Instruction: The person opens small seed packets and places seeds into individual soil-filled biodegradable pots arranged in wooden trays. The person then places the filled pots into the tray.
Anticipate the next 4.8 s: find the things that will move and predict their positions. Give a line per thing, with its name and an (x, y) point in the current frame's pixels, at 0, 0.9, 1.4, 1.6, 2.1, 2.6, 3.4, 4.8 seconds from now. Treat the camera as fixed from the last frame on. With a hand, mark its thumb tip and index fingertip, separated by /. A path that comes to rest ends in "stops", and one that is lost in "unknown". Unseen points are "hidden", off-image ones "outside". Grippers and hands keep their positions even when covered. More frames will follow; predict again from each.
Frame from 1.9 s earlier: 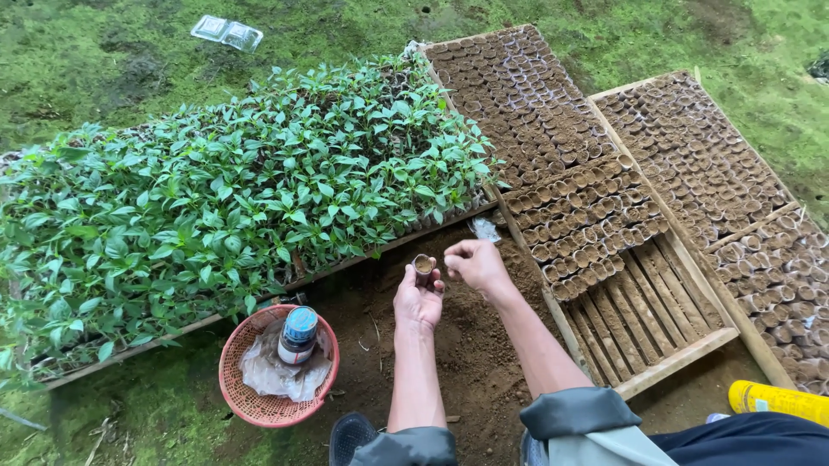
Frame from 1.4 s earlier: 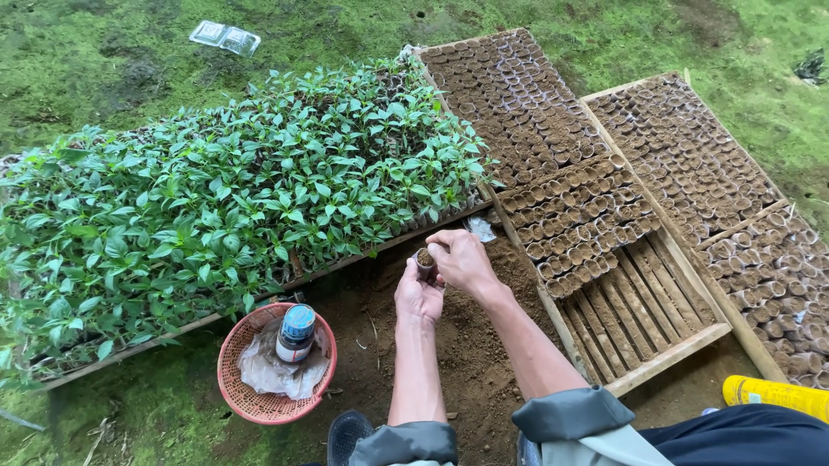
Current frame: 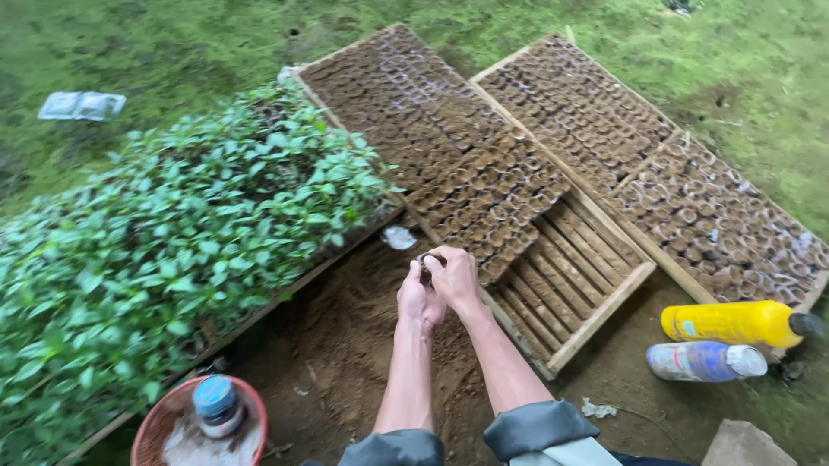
small soil-filled seedling pot: (427, 268) (544, 225) stops
small plastic seedling pot sleeve: hidden hidden hidden hidden (408, 233) (408, 240) (418, 253) (388, 271)
left hand: (412, 260)/(426, 260) (549, 234)/(545, 232) (534, 244)/(535, 245) (502, 250)/(501, 246) (396, 286)/(398, 283) (391, 282)/(395, 281) (392, 274)/(401, 277) (388, 276)/(392, 279)
right hand: (428, 258)/(426, 255) (540, 220)/(536, 218) (551, 218)/(551, 219) (540, 208)/(539, 206) (414, 245)/(412, 245) (415, 248)/(418, 247) (428, 248)/(424, 252) (384, 274)/(392, 269)

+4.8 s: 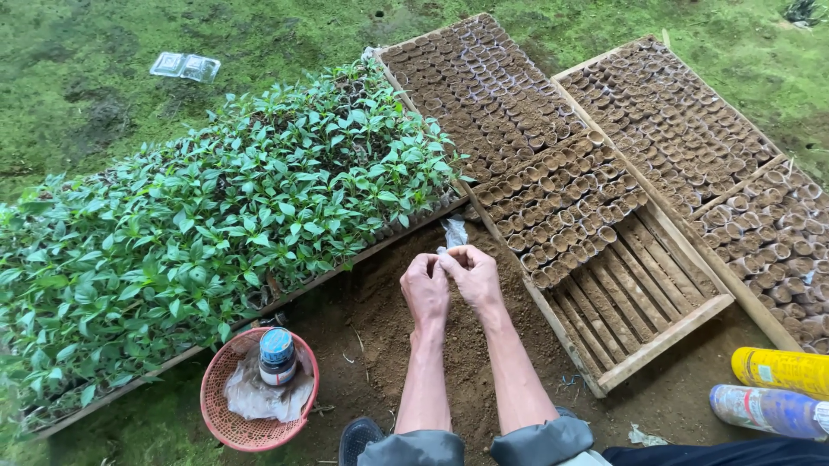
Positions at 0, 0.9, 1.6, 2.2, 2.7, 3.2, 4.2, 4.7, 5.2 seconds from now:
small plastic seedling pot sleeve: (442, 255) (399, 272) (395, 274) (416, 285) (430, 291) (433, 290) (425, 289) (424, 295) (426, 297)
left hand: (442, 260)/(445, 263) (395, 275)/(396, 275) (390, 277)/(393, 278) (412, 288)/(415, 291) (428, 297)/(431, 297) (434, 298)/(436, 298) (415, 291)/(418, 291) (417, 284)/(417, 278) (413, 287)/(415, 279)
right hand: (438, 258)/(445, 254) (406, 286)/(423, 258) (433, 276)/(434, 282) (441, 274)/(437, 273) (438, 281)/(435, 277) (447, 285)/(443, 283) (435, 287)/(436, 290) (434, 289)/(436, 296) (437, 295)/(440, 301)

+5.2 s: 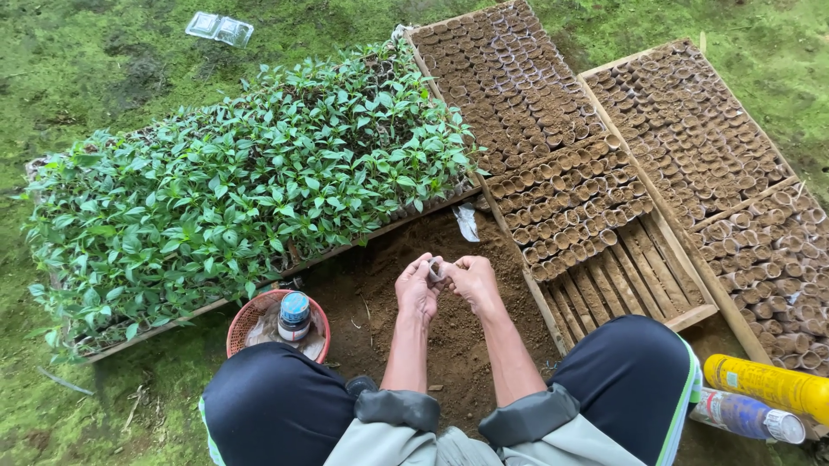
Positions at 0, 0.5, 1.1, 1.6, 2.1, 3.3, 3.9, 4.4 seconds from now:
small plastic seedling pot sleeve: (434, 271) (434, 272) (435, 271) (436, 268) (441, 268) (396, 263) (405, 257) (409, 253)
left hand: (422, 260)/(425, 254) (420, 261)/(423, 257) (421, 264)/(424, 257) (422, 264)/(425, 257) (432, 259)/(436, 252) (382, 257)/(392, 252) (393, 251)/(396, 243) (396, 250)/(398, 240)
right hand: (444, 270)/(446, 275) (447, 261)/(442, 259) (447, 262)/(440, 258) (446, 259)/(446, 252) (438, 263)/(448, 253) (418, 275)/(420, 278) (415, 243)/(413, 236) (416, 245)/(409, 239)

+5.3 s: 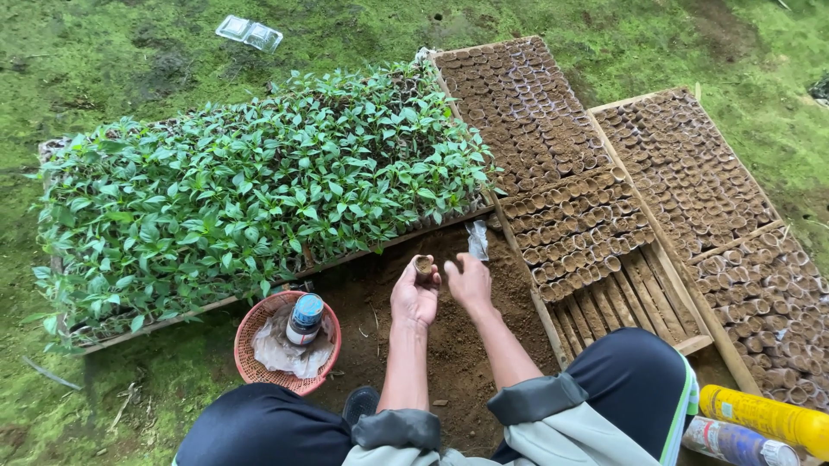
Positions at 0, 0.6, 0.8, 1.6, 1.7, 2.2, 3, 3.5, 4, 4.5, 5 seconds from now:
small plastic seedling pot sleeve: (424, 269) (423, 268) (426, 267) (441, 265) (445, 266) (489, 265) (635, 253) stops
small translucent plastic sleeve: hidden hidden hidden hidden hidden hidden (521, 227) (521, 227) (521, 227) (500, 242) (490, 242)
left hand: (412, 260)/(418, 255) (408, 260)/(415, 255) (412, 259)/(418, 254) (430, 256)/(434, 249) (434, 254)/(438, 249) (485, 254)/(487, 247) (640, 267)/(627, 254) (628, 270)/(619, 261) (513, 259)/(512, 261) (475, 263)/(476, 264) (477, 243)/(484, 254)
right hand: (447, 265)/(457, 259) (448, 294)/(443, 295) (451, 265)/(449, 257) (439, 255)/(451, 250) (453, 250)/(462, 248) (509, 253)/(510, 253) (657, 247)/(654, 244) (642, 243)/(641, 243) (535, 238)/(535, 235) (498, 249)/(498, 250) (496, 250)/(492, 258)

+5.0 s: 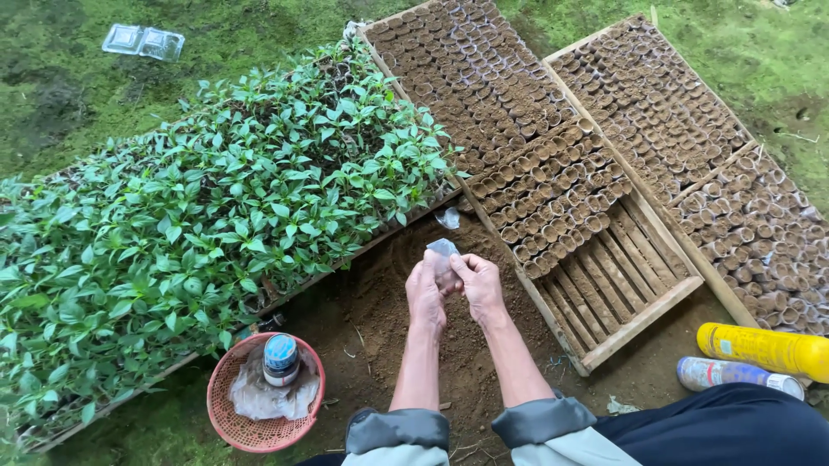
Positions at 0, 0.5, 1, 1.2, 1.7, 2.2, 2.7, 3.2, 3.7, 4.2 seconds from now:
small translucent plastic sleeve: (442, 250) (412, 262) (426, 268) (439, 272) (438, 279) (435, 283) (434, 285) (443, 291) (436, 291) (434, 291)
small translucent plastic sleeve: (447, 264) (463, 221) (467, 212) stops
left hand: (430, 251)/(440, 260) (408, 263)/(412, 266) (430, 266)/(427, 271) (439, 274)/(440, 278) (436, 284)/(441, 279) (430, 288)/(437, 283) (422, 287)/(430, 287) (438, 293)/(441, 291) (422, 283)/(425, 285) (420, 284)/(423, 285)
right hand: (452, 255)/(449, 264) (475, 223)/(471, 236) (446, 267)/(445, 270) (441, 270)/(439, 269) (444, 271)/(442, 271) (429, 287)/(429, 286) (440, 280)/(438, 279) (443, 291)/(441, 286) (435, 292)/(435, 288) (435, 289)/(435, 288)

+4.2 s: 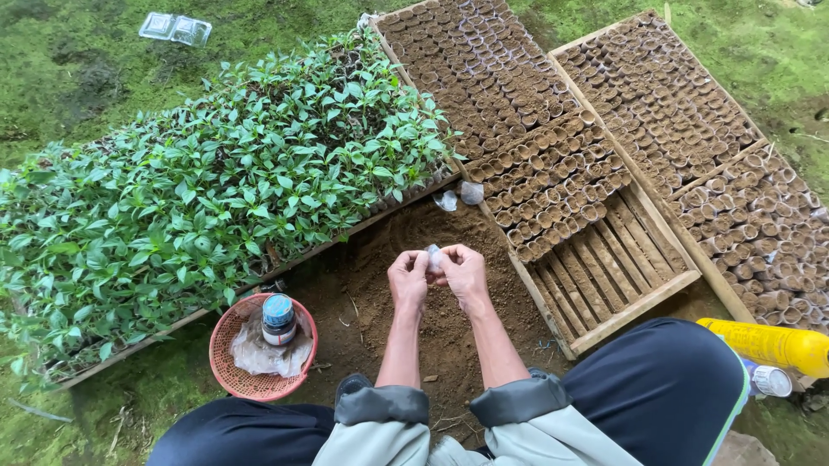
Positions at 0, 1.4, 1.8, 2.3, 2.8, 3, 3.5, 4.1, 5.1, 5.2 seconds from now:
small translucent plastic sleeve: (434, 258) (439, 249) (436, 250) (431, 250) (423, 248) (416, 244) (409, 243) (429, 252) stops
left hand: (422, 253)/(425, 254) (442, 258)/(428, 253) (428, 260)/(426, 251) (432, 261)/(421, 246) (415, 255)/(417, 252) (405, 252)/(409, 251) (398, 246)/(401, 248) (420, 257)/(423, 259) (432, 262)/(435, 264) (433, 262)/(436, 263)
right hand: (435, 257)/(436, 256) (445, 256)/(442, 252) (440, 257)/(439, 253) (437, 258)/(433, 256) (441, 248)/(441, 244) (451, 232)/(462, 209) (449, 244)/(447, 243) (427, 247)/(433, 257) (446, 246)/(442, 251) (446, 247)/(441, 252)

